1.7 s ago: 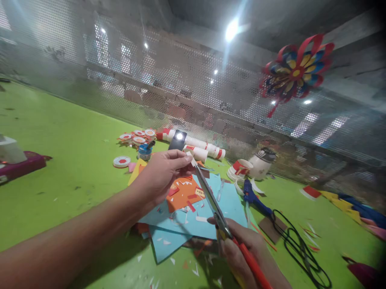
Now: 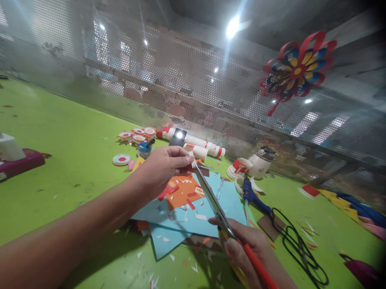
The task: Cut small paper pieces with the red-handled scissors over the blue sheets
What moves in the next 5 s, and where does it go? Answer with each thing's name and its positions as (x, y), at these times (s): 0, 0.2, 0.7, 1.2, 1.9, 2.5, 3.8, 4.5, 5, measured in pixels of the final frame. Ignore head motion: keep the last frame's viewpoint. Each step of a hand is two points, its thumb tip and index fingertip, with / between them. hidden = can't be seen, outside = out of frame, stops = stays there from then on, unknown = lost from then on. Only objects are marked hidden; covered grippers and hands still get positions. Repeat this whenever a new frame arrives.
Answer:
right hand: (223, 237)/(208, 228) (224, 238)/(208, 227) (224, 237)/(209, 226) (223, 237)/(208, 229) (221, 238)/(207, 229) (218, 232)/(207, 229) stops

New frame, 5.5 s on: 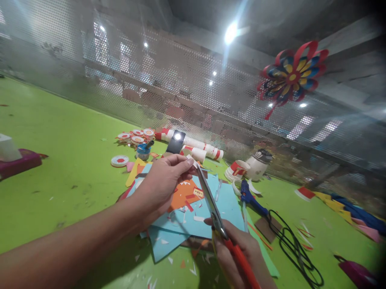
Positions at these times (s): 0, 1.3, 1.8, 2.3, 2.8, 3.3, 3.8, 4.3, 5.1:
left hand: (198, 160)/(196, 166) (195, 158)/(191, 161) stops

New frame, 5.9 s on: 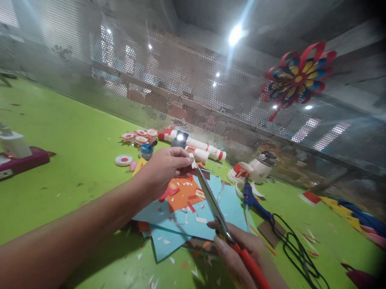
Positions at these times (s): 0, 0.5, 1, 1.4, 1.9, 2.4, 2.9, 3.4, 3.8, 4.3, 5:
left hand: (197, 159)/(192, 163) (199, 161)/(193, 164) (201, 162)/(193, 164) (201, 162)/(193, 164) (198, 159)/(190, 162) (199, 157)/(194, 163) (201, 159)/(198, 165) (201, 162)/(199, 166) stops
right hand: (216, 240)/(208, 226) (216, 239)/(205, 231) (216, 239)/(208, 231) (217, 239)/(209, 230) (215, 246)/(206, 234) (221, 241)/(208, 229) (218, 234)/(207, 226) stops

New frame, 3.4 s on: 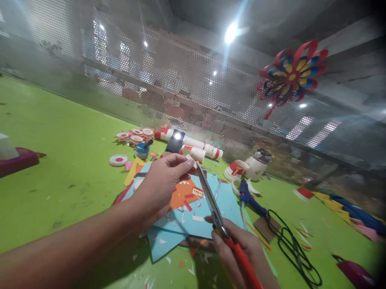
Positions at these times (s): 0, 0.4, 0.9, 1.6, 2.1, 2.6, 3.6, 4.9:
small white paper piece: (193, 162) (194, 163) (194, 163) (194, 164) (194, 164) (195, 166) (196, 168) (197, 171)
left hand: (196, 161)/(194, 165) (196, 161)/(194, 166) (198, 160)/(195, 166) (198, 161)/(195, 167) (199, 161)/(196, 167) (199, 163)/(197, 168) (200, 166)/(198, 172) (204, 171)/(201, 177)
right hand: (214, 232)/(204, 224) (216, 233)/(205, 224) (218, 240)/(206, 224) (217, 238)/(205, 224) (218, 241)/(205, 223) (215, 237)/(205, 223) (218, 241)/(205, 223) (215, 241)/(204, 224)

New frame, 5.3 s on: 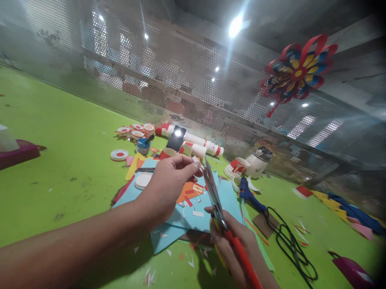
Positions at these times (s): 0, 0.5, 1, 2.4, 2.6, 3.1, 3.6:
right hand: (211, 231)/(204, 215) (216, 226)/(208, 213) (213, 228)/(204, 214) (221, 230)/(203, 226) (220, 231)/(203, 224) stops

